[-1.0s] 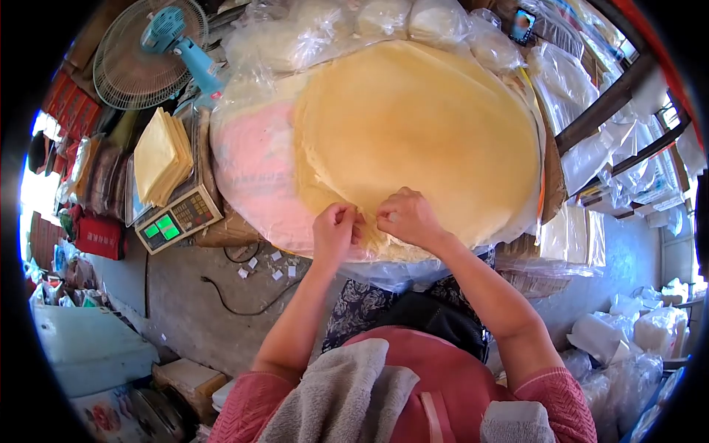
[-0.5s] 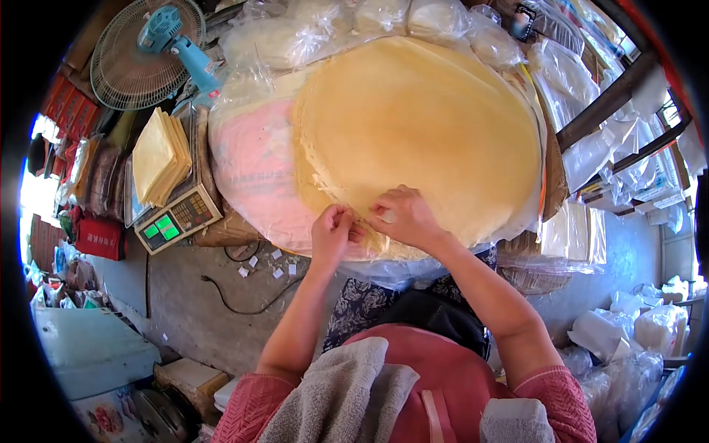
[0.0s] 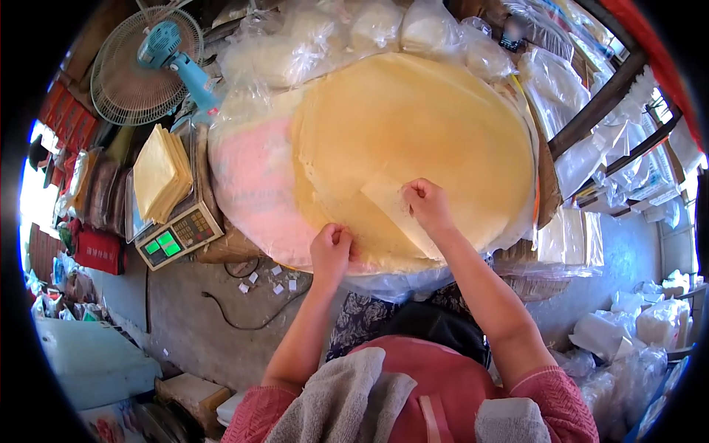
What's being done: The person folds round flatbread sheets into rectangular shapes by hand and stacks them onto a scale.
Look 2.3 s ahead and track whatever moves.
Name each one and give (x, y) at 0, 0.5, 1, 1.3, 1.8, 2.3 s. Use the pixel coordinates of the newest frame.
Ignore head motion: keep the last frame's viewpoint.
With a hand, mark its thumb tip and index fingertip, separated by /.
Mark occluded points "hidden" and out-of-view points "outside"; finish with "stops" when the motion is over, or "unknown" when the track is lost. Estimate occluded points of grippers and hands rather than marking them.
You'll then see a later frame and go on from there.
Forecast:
large round yellow flatbread sheet: (413, 155) (413, 153) (425, 148) (425, 147) (420, 146) (446, 144)
left hand: (348, 232)/(348, 231) (373, 236)/(375, 224) (342, 206)/(345, 197) (347, 198)/(349, 191) (353, 229)/(357, 212) (396, 207)/(392, 180)
right hand: (403, 191)/(400, 192) (395, 178)/(395, 179) (389, 188)/(390, 178) (360, 201)/(362, 189) (373, 182)/(370, 180) (430, 185)/(434, 181)

